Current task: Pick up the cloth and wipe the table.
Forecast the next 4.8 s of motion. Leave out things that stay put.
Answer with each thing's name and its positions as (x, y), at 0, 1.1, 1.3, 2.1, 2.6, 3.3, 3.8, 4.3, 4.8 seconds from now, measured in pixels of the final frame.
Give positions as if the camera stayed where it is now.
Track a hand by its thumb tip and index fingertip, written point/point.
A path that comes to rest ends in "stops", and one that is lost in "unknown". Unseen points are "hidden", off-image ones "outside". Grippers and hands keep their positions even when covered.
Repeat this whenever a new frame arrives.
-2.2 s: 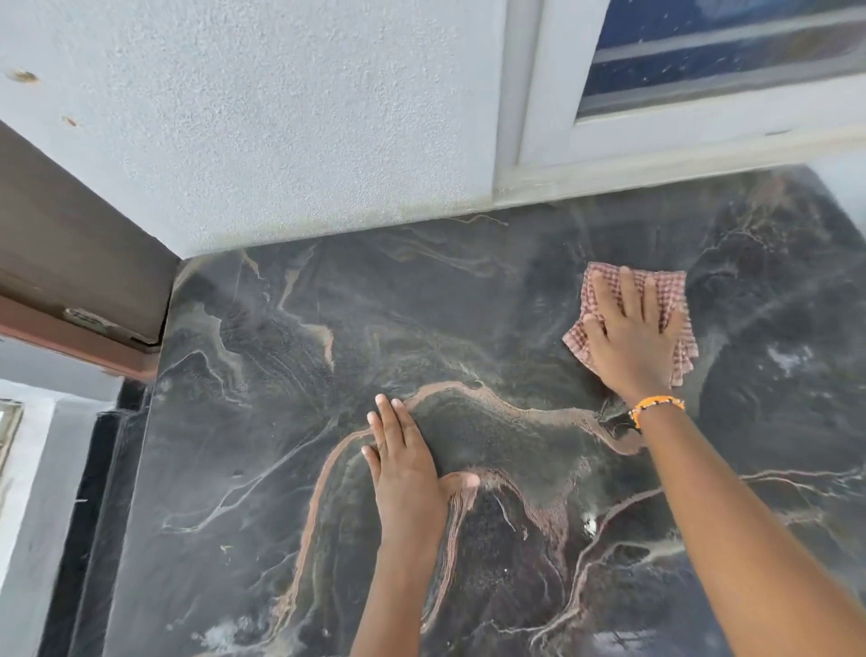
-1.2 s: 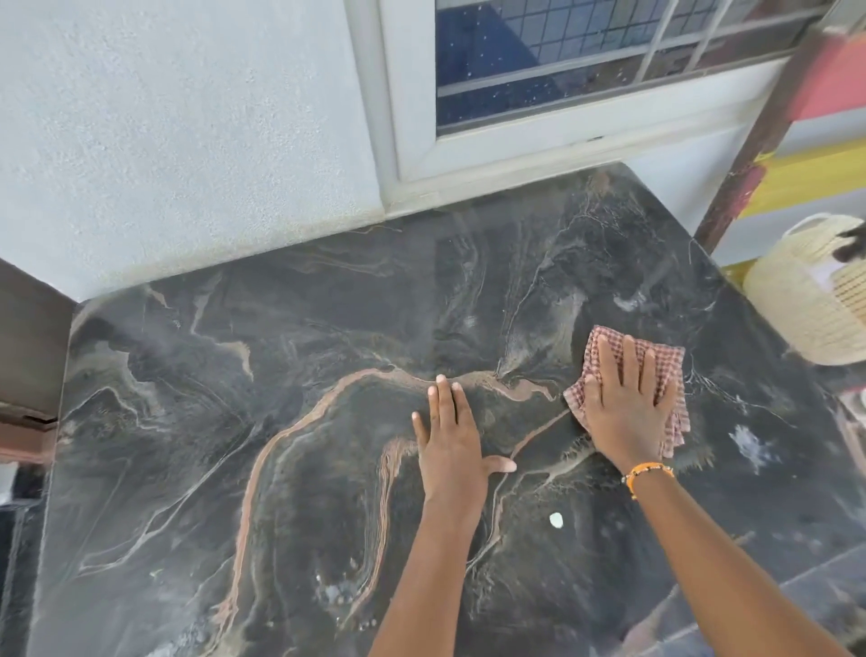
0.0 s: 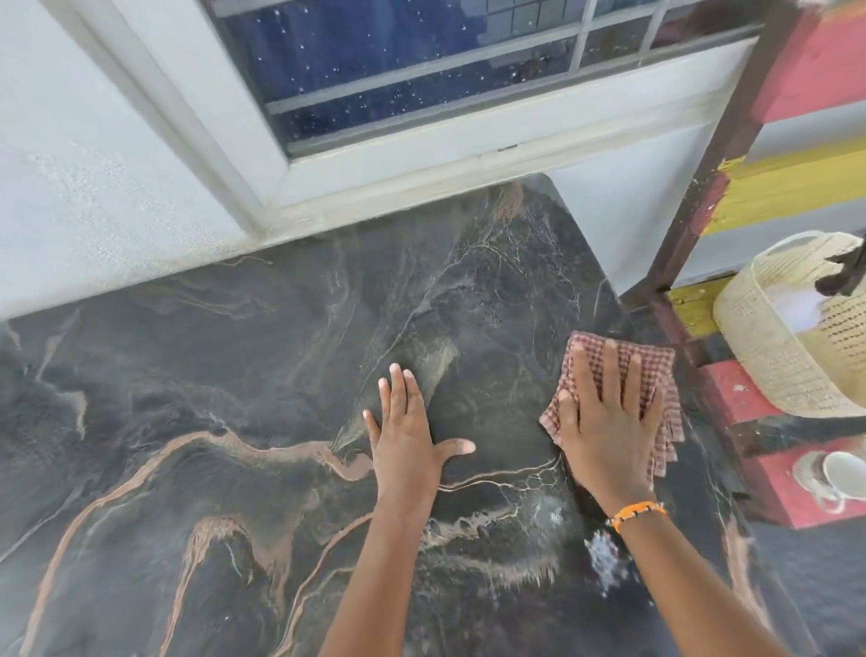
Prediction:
red checkered cloth: (616, 402) (538, 319) (461, 271) (562, 249) (630, 382) (399, 489) (687, 469) (619, 578) (350, 580)
left hand: (475, 432)/(399, 365) (490, 386)/(416, 315) (489, 385)/(415, 314) (489, 380)/(413, 312) (494, 412)/(415, 353) (442, 627)/(339, 546) outside/(401, 564) outside/(399, 568) outside/(220, 629)
right hand: (570, 395)/(579, 352) (498, 328)/(495, 282) (425, 287)/(414, 251) (537, 246)/(544, 214) (588, 378)/(602, 334) (360, 534)/(341, 481) (652, 464)/(650, 413) (563, 572)/(570, 511) (311, 629)/(288, 569)

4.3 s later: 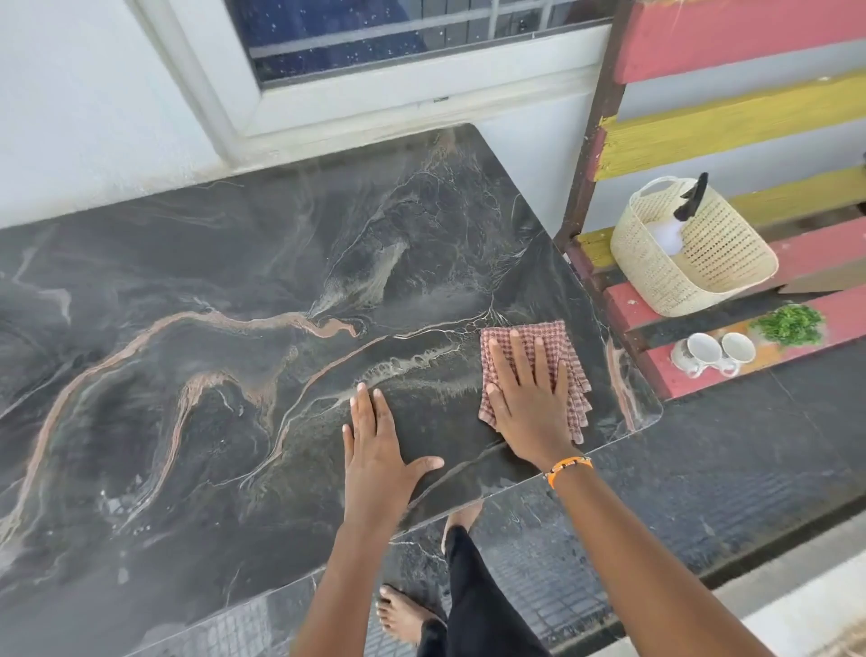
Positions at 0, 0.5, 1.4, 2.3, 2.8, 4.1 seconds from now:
red checkered cloth: (533, 379) (328, 403) (272, 394) (188, 418) (56, 417) outside
left hand: (442, 446)/(369, 384) (312, 480)/(219, 444) (200, 493)/(105, 458) (97, 474)/(5, 440) outside outside
right hand: (494, 384)/(497, 340) (298, 441)/(276, 398) (223, 410)/(239, 362) (160, 458)/(148, 414) (10, 459)/(4, 409) outside

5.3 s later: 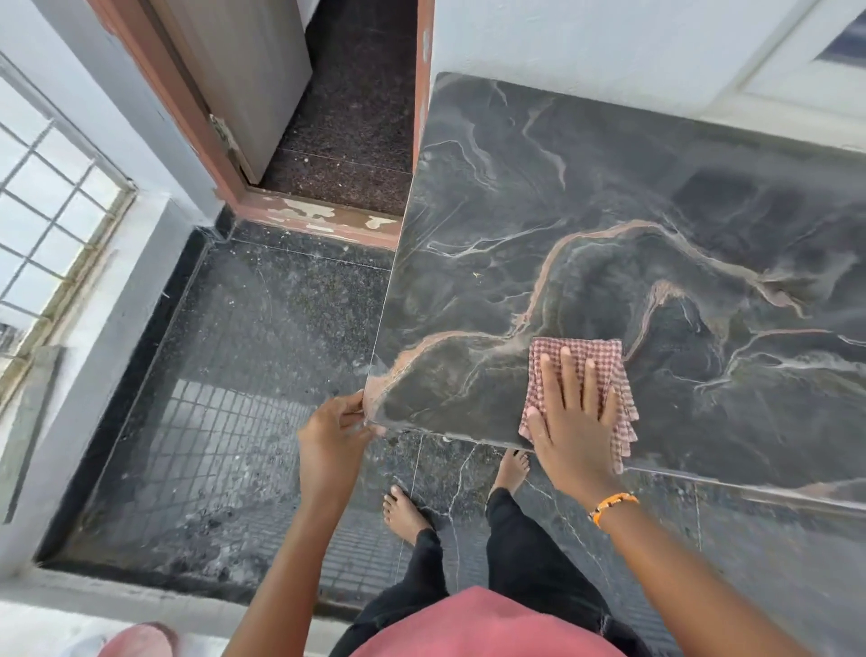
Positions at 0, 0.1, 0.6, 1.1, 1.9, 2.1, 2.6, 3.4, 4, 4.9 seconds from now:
red checkered cloth: (579, 398) (550, 395) (415, 389) (704, 427) (657, 397) (741, 391) outside (861, 476) outside outside
left hand: (383, 425)/(371, 394) (386, 428)/(370, 404) (368, 449)/(358, 417) (541, 473)/(552, 446) (573, 464)/(582, 424) (650, 479)/(659, 416) (720, 475)/(716, 411) (793, 506)/(801, 433) outside outside
right hand: (534, 407)/(546, 361) (502, 405)/(519, 357) (409, 440)/(369, 402) (685, 460)/(659, 408) (614, 416)/(610, 373) (698, 397)/(699, 357) outside (822, 490)/(815, 447) outside outside

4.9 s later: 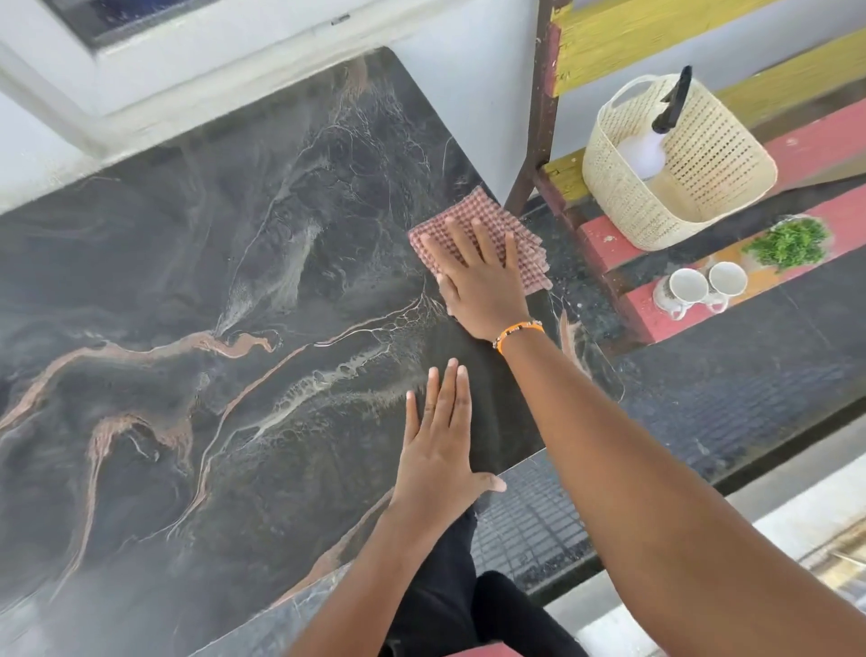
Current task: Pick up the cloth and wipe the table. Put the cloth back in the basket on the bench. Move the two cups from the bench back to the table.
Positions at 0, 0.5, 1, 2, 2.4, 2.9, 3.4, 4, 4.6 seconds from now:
red checkered cloth: (479, 247) (555, 333) (619, 392) (701, 209) (708, 195) (663, 205) (674, 196) stops
white cup: (682, 290) (682, 290) (682, 290) (682, 290) (682, 290) (682, 290) (682, 290) (682, 290) (697, 276)
white cup: (723, 283) (723, 283) (723, 283) (723, 283) (723, 283) (723, 283) (723, 283) (723, 283) (731, 266)
left hand: (507, 474)/(456, 364) (518, 461)/(473, 359) (635, 430)/(591, 357) (709, 194)/(727, 191) (700, 155)/(719, 158) (676, 196)/(641, 193) (681, 176)/(670, 172) (690, 303)/(663, 305) (695, 300)/(720, 302)
right hand: (446, 277)/(431, 238) (516, 369)/(514, 320) (650, 368)/(628, 365) (795, 177)/(759, 187) (744, 162)/(729, 160) (713, 177)/(686, 166) (710, 175)/(689, 178) (751, 297)/(760, 296) (729, 291)/(746, 293)

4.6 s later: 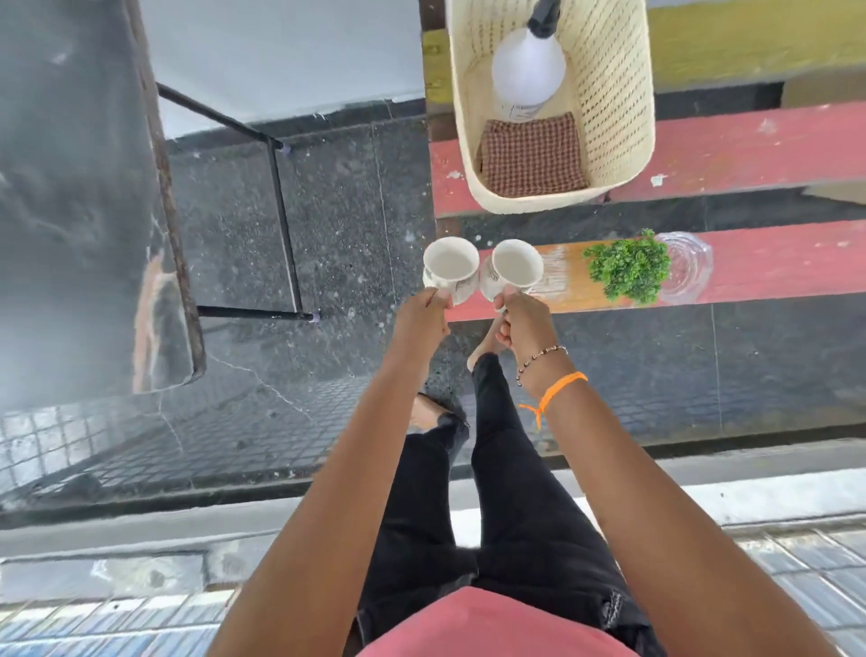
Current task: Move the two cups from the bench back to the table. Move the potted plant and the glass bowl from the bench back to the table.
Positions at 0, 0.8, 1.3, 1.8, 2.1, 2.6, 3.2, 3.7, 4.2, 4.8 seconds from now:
white cup: (451, 267) outside outside outside outside outside outside outside outside outside
white cup: (514, 270) outside outside outside outside outside outside outside outside outside
left hand: (443, 294)/(454, 308) outside outside outside outside outside outside outside outside outside
right hand: (502, 298)/(498, 310) outside outside outside outside outside outside outside outside outside

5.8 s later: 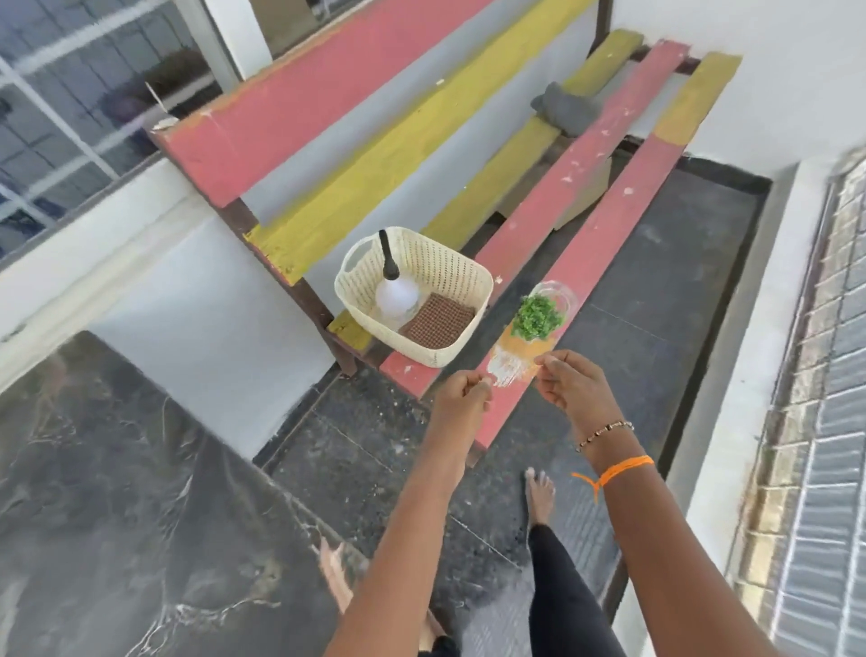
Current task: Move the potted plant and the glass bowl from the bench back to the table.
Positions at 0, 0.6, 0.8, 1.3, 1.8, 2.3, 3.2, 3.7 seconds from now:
small green potted plant: (536, 318) (536, 318) (536, 318) (543, 309) (498, 316) (242, 425) outside outside
clear glass bowl: (553, 301) (553, 301) (553, 301) (553, 300) (528, 316) (325, 379) (57, 381) (67, 373)
left hand: (487, 385)/(495, 389) (527, 358)/(511, 335) (534, 351)/(507, 333) (542, 328)/(523, 318) (512, 350)/(485, 321) (284, 446)/(237, 434) outside outside
right hand: (546, 360)/(534, 365) (579, 312)/(580, 305) (575, 312)/(579, 304) (570, 312)/(573, 307) (550, 326)/(556, 320) (355, 388)/(357, 379) (98, 377)/(85, 374) (84, 381)/(99, 376)

